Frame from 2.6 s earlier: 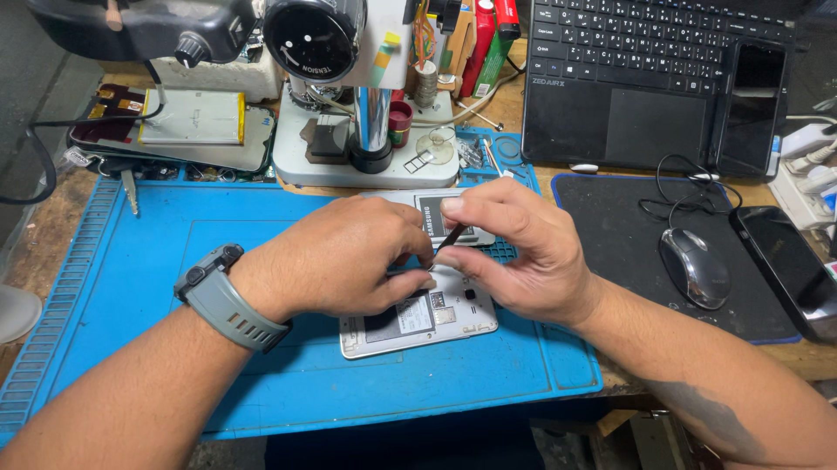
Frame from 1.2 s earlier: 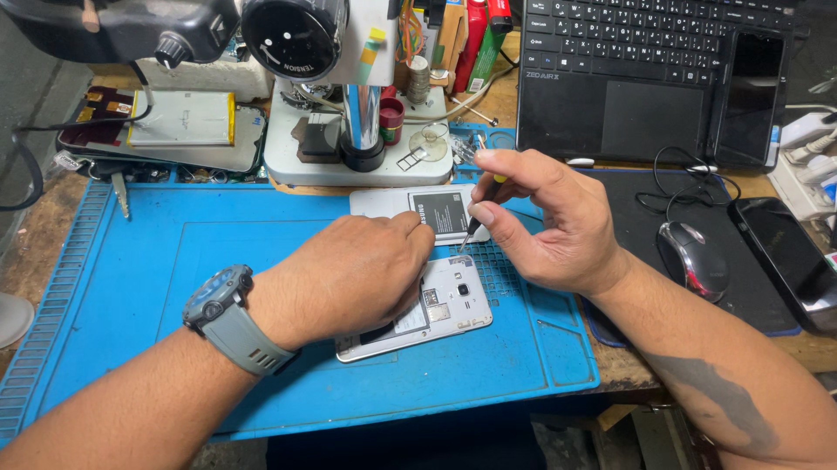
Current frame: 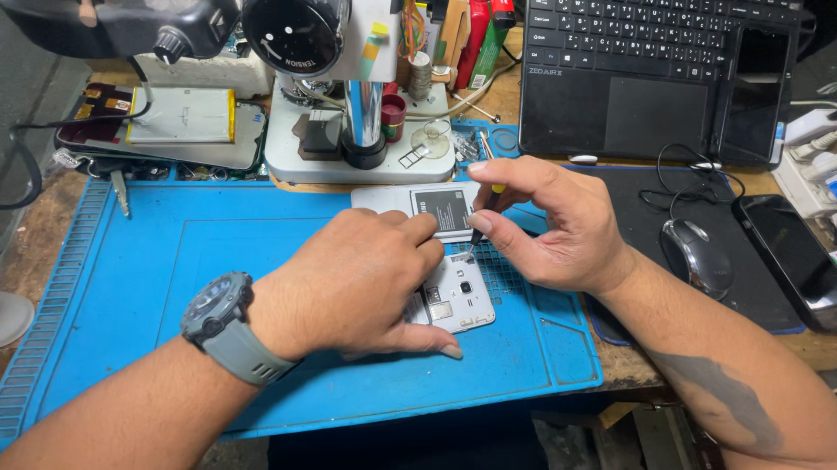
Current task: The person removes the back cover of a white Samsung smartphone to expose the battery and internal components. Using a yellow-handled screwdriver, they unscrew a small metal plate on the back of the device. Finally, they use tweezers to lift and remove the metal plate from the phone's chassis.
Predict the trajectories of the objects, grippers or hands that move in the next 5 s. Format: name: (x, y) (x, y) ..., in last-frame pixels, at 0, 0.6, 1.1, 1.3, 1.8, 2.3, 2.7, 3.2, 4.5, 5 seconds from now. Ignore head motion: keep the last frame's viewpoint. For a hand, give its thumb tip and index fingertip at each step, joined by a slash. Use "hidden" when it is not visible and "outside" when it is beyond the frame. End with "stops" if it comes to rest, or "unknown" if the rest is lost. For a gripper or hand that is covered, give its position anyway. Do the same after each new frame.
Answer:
black screwdriver with yellow cap: (485, 215) (475, 226) (471, 224) (470, 224) (470, 226) (469, 226) (463, 228) (460, 228) (466, 222) (467, 224)
white smartphone without back cover: (416, 305) (394, 305) (393, 305) (393, 305) (392, 306) (392, 304) (391, 303) (388, 309) (401, 298) (401, 298)
left hand: (456, 359)/(412, 274) (431, 338)/(396, 254) (441, 349)/(402, 265) (442, 355)/(405, 266) (438, 353)/(409, 267) (438, 349)/(406, 266) (435, 347)/(407, 264) (433, 346)/(400, 268) (402, 376)/(385, 356) (421, 250)/(427, 227)
right hand: (475, 216)/(477, 167) (465, 234)/(469, 185) (463, 237)/(469, 192) (461, 241)/(468, 193) (457, 248)/(467, 199) (466, 230)/(460, 191) (462, 240)/(446, 203) (461, 238)/(449, 193) (466, 237)/(450, 195) (464, 238)/(453, 189)

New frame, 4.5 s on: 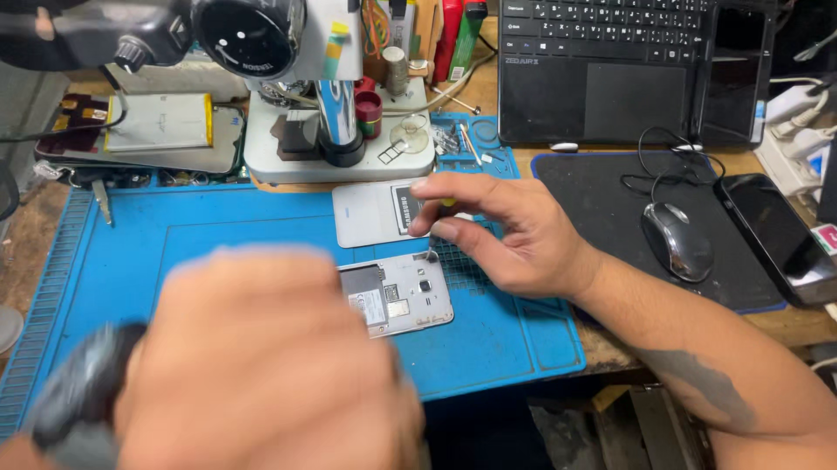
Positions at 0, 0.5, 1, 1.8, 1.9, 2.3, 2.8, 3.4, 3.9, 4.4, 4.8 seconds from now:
black screwdriver with yellow cap: (439, 223) (441, 225) (440, 226) (464, 194) (461, 195) (462, 196) (438, 221) (435, 221) (428, 225) (434, 226) (439, 226)
white smartphone without back cover: (373, 299) (373, 299) (366, 308) (367, 310) stops
left hand: (369, 381)/(349, 362) (398, 253)/(404, 230) (406, 274)/(419, 252) (424, 274)/(415, 259) (426, 272)/(416, 255) (427, 269)/(416, 249) (396, 256)/(400, 242) (392, 263)/(398, 248) (396, 271)/(406, 259) stops
right hand: (442, 238)/(421, 198) (440, 240)/(424, 191) (437, 241)/(425, 190) (465, 199)/(465, 131) (465, 199)/(469, 130) (467, 199)/(477, 134) (439, 230)/(433, 170) (433, 233)/(426, 175) (431, 237)/(419, 181) (425, 241)/(427, 185) (416, 251)/(432, 194)

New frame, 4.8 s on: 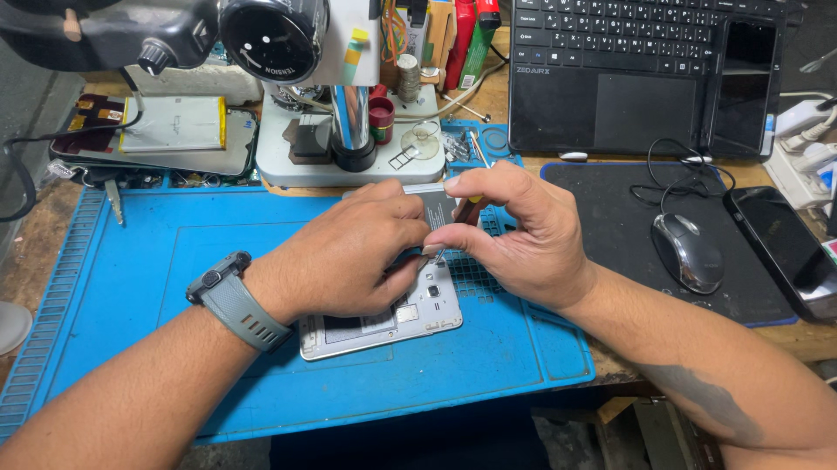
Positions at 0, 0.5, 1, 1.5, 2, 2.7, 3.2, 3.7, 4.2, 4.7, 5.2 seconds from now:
black screwdriver with yellow cap: (458, 222) (448, 228) (482, 185) (482, 187) (482, 189) (469, 264) (447, 277) (447, 272) (425, 212) (406, 265) (397, 272)
left hand: (415, 270)/(421, 254) (414, 271)/(420, 257) (435, 274)/(422, 263) (424, 266)/(421, 254) (424, 267)/(420, 255) (412, 341)/(389, 267) (409, 357)/(387, 275) (413, 353)/(386, 272) (381, 267)/(367, 224) (373, 349)/(334, 264) (373, 356)/(332, 285)
right hand: (433, 247)/(452, 190) (452, 236)/(442, 196) (490, 182)/(497, 125) (488, 184)/(496, 126) (486, 185)/(495, 128) (455, 274)/(435, 250) (455, 291)/(445, 266) (455, 277)/(450, 260) (428, 227)/(418, 203) (413, 272)/(393, 252) (419, 278)/(406, 259)

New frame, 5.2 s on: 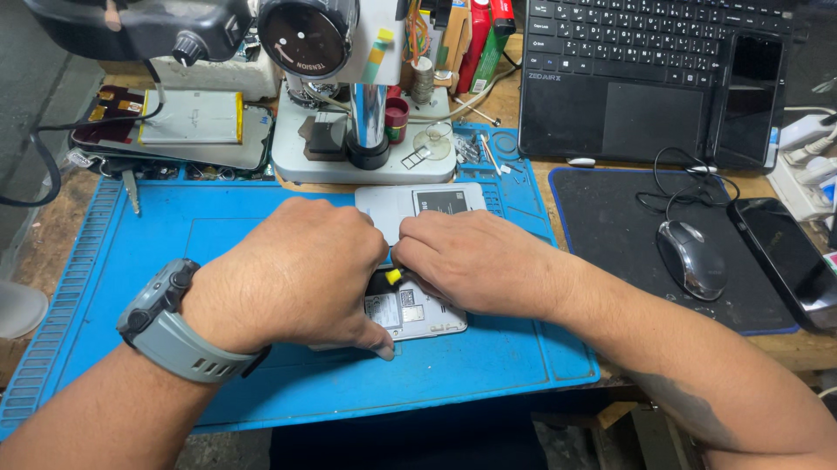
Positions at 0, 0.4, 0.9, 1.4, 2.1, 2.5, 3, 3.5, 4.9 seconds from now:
black screwdriver with yellow cap: (403, 274) (403, 267) (405, 241) (439, 188) (473, 234) (455, 251) (450, 258) stops
left hand: (379, 357)/(338, 286) (378, 357)/(341, 285) (380, 357)/(339, 286) (399, 364)/(371, 270) (398, 353)/(395, 265) (399, 346)/(390, 260) (400, 348)/(389, 260) (403, 348)/(393, 258) (394, 284)/(404, 276)
right hand: (425, 280)/(412, 261) (412, 277)/(412, 258) (415, 251)/(409, 231) (432, 206)/(422, 187) (475, 236)/(476, 187) (451, 260)/(451, 216) (447, 265)/(446, 224) (435, 274)/(432, 243) (447, 265)/(433, 221)

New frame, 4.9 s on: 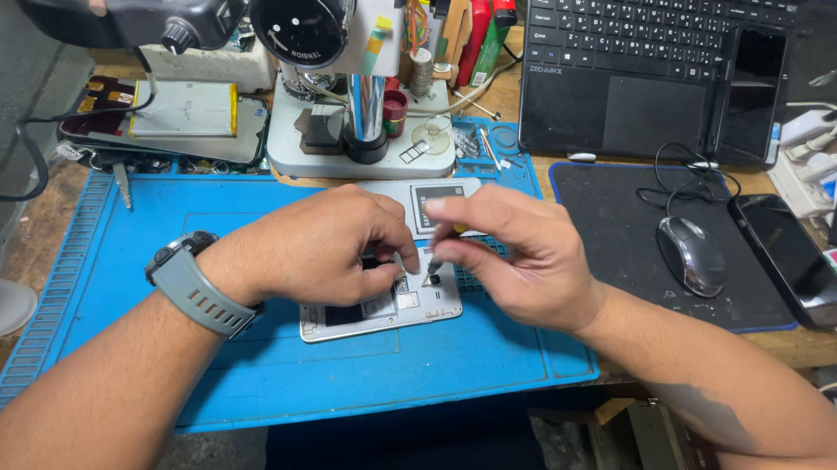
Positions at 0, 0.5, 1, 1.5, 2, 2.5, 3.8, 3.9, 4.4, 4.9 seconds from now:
black screwdriver with yellow cap: (443, 252) (439, 261) (439, 258) (436, 264) (453, 242) (461, 236) (443, 248) (442, 248) (439, 257) (440, 257)
left hand: (391, 278)/(401, 269) (408, 291)/(419, 279) (420, 301)/(414, 279) (419, 297)/(410, 278) (422, 299)/(415, 286) (399, 287)/(411, 278) (396, 285)/(406, 276) (396, 286)/(406, 277) stops
right hand: (445, 259)/(431, 213) (440, 281)/(430, 228) (445, 269)/(434, 222) (443, 273)/(433, 235) (460, 248)/(454, 187) (469, 235)/(470, 174) (445, 262)/(436, 211) (443, 264)/(436, 214) (444, 270)/(429, 223) (443, 272)/(431, 219)

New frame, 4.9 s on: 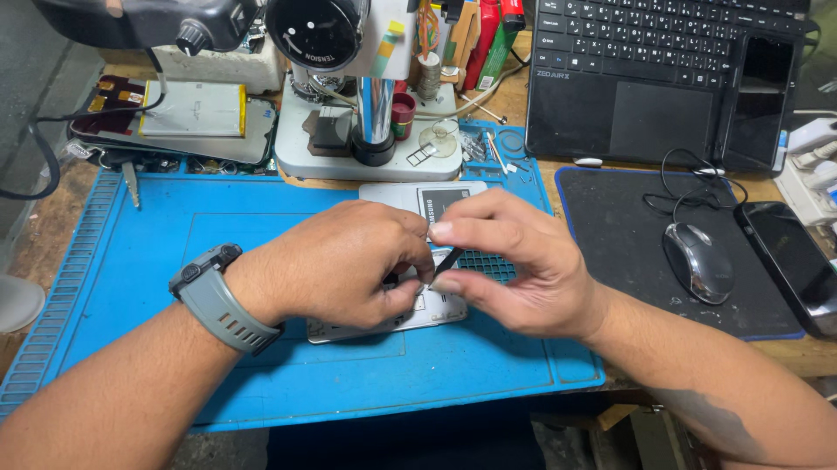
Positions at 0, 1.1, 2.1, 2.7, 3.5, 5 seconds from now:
black screwdriver with yellow cap: (449, 261) (467, 251) (465, 266) (457, 268) (464, 264) (466, 254)
left hand: (407, 293)/(417, 285) (422, 298)/(423, 266) (441, 336)/(435, 263) (438, 333)/(446, 271) (440, 310)/(454, 270) (451, 303)/(437, 283)
right hand: (451, 276)/(441, 223) (468, 258)/(458, 219) (485, 263)/(467, 246) (463, 285)/(442, 260) (461, 285)/(440, 233) (469, 273)/(445, 222)

